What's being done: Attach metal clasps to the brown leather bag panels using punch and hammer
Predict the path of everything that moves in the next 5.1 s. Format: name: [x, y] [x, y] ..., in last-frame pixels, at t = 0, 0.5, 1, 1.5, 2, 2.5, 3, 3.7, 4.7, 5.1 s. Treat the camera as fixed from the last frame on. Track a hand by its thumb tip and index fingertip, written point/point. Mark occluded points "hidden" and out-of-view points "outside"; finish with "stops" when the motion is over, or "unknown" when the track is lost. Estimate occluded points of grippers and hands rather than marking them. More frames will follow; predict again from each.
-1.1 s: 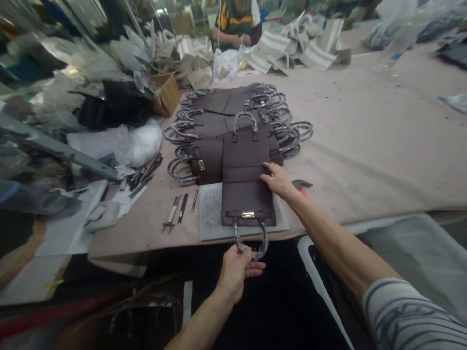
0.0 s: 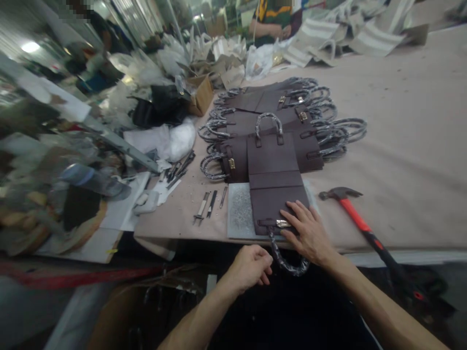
two-pronged steel punch: [202, 207] [202, 203] [199, 202] [240, 208] [240, 211] [236, 212] [238, 216] [243, 223] [253, 217] [249, 230]
left hand: [269, 253]/[269, 258] [202, 210]/[197, 210] [203, 210]/[198, 210] [252, 213]/[248, 209] [253, 216]/[249, 213] [249, 216]/[245, 214] [251, 219]/[247, 216] [256, 223]/[254, 220] [261, 219]/[262, 217] [256, 226]/[259, 224]
right hand: [282, 228]/[279, 211] [281, 226]/[279, 210] [282, 229]/[279, 211] [282, 229]/[279, 211] [281, 228]/[279, 211] [280, 228]/[279, 211] [280, 229]/[279, 211] [280, 228]/[279, 211] [281, 229]/[279, 211] [269, 212]/[273, 210]

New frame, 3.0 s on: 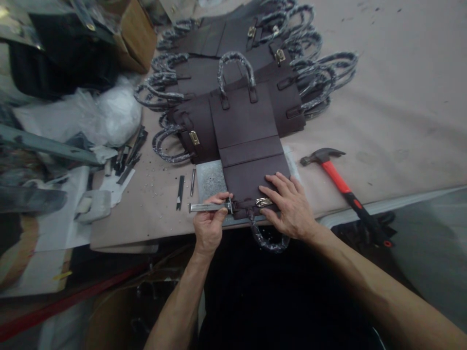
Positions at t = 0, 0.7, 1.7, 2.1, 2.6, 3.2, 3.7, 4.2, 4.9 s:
two-pronged steel punch: [210, 207] [218, 214] [230, 204] [226, 222] [221, 222] [226, 211] [230, 207] stops
left hand: [227, 207]/[222, 204] [233, 211]/[230, 208] [238, 205]/[239, 203] [234, 213]/[236, 211] [232, 214]/[235, 211] [237, 207]/[238, 206] stops
right hand: [262, 209]/[260, 188] [263, 209]/[260, 188] [264, 209]/[260, 188] [248, 192]/[253, 189] [240, 196]/[246, 190] [246, 188]/[246, 188] [246, 187]/[247, 188] [246, 186]/[247, 188] [276, 176]/[274, 175]

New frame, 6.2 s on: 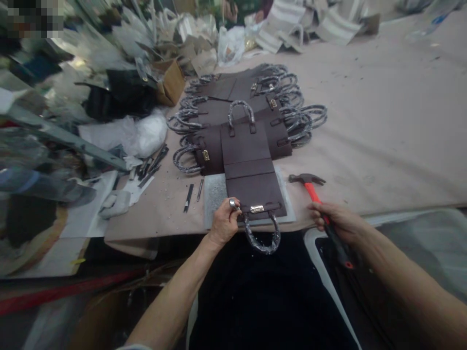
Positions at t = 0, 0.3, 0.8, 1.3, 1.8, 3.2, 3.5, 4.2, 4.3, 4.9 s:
two-pronged steel punch: [234, 205] [236, 203] [236, 204] [236, 205] [223, 198] [260, 195] stops
claw hammer with red and black handle: hidden [333, 207] [298, 215] [331, 208] [324, 209] stops
left hand: [237, 210]/[240, 207] [237, 210]/[241, 206] [237, 210]/[242, 207] [238, 211]/[241, 207] [234, 206]/[237, 203] [272, 199]/[271, 197] stops

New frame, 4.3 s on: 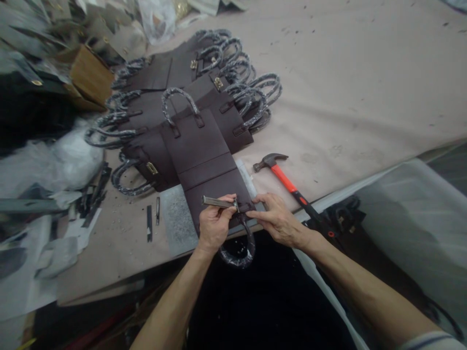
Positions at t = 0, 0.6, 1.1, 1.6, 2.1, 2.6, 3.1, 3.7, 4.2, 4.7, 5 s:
two-pronged steel punch: [220, 202] [220, 202] [225, 206] [228, 206] [236, 207] [244, 214] stops
claw hammer with red and black handle: [296, 193] [296, 193] [296, 193] [296, 193] [296, 193] [296, 193] [296, 193] [295, 194] [384, 214] [335, 245] [322, 195]
left hand: [234, 206]/[235, 201] [233, 205]/[234, 201] [236, 207]/[237, 203] [238, 207]/[239, 203] [242, 208]/[243, 205] [244, 212]/[245, 207] [241, 211]/[244, 207] [244, 210]/[248, 208] stops
right hand: [260, 218]/[246, 215] [260, 216]/[244, 213] [263, 218]/[245, 215] [265, 221]/[244, 216] [267, 223]/[246, 217] [267, 224]/[248, 217] [266, 226]/[248, 217] [292, 201]/[292, 193] [337, 206]/[328, 209] [352, 246]/[351, 253] [310, 193]/[320, 206]

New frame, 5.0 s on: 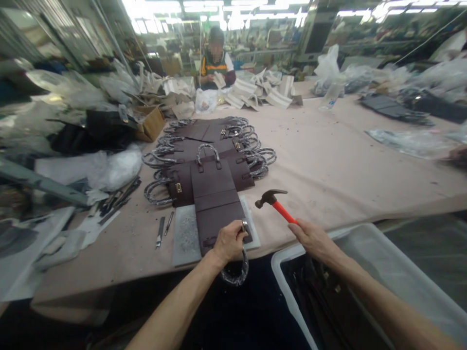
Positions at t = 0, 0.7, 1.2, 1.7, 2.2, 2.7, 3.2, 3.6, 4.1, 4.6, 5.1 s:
two-pronged steel punch: [244, 226] [190, 205] [132, 228] [131, 236] stops
flat dark metal chisel punch: [160, 231] [160, 231] [160, 231] [160, 231] [160, 231] [160, 231] [160, 231] [161, 225] [183, 224] [203, 232] [205, 233]
claw hammer with red and black handle: [298, 226] [282, 222] stops
left hand: [244, 231]/[247, 231] [200, 208]/[201, 209] [148, 238]/[147, 237] [212, 242]/[216, 242] [203, 249]/[209, 253] [201, 250]/[211, 248] [162, 231]/[161, 230] [161, 237]/[157, 237] [191, 228]/[187, 220] [209, 234]/[208, 230] [211, 235]/[209, 232]
right hand: [290, 223]/[296, 234] [244, 240]/[239, 224] [241, 234]/[235, 234] [240, 235]/[237, 237] [246, 238]/[242, 241] [241, 238]/[232, 235] [239, 233]/[230, 229] [239, 233]/[230, 230] [226, 248]/[217, 242] stops

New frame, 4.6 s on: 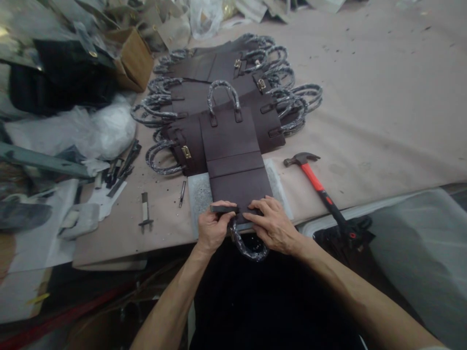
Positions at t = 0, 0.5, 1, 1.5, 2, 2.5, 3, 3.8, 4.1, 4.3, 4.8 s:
flat dark metal chisel punch: [225, 209] [229, 209] [230, 210] [229, 209] [230, 207] [235, 206] [238, 201] [241, 208] stops
claw hammer with red and black handle: [323, 193] [323, 193] [323, 193] [323, 193] [323, 193] [323, 193] [323, 193] [321, 191] [320, 200] [322, 209] [384, 227]
left hand: [232, 211]/[231, 207] [236, 212]/[232, 209] [237, 212]/[235, 210] [236, 213]/[233, 209] [236, 210]/[236, 208] [239, 209]/[240, 208] [239, 206]/[242, 203] [241, 210]/[243, 206] stops
right hand: [255, 225]/[242, 217] [256, 224]/[242, 217] [257, 224]/[245, 218] [258, 222]/[251, 220] [258, 223]/[251, 219] [258, 223]/[251, 219] [259, 223]/[250, 220] [308, 200]/[309, 190] [313, 203]/[316, 200] [312, 199]/[314, 207] [337, 235]/[342, 243]

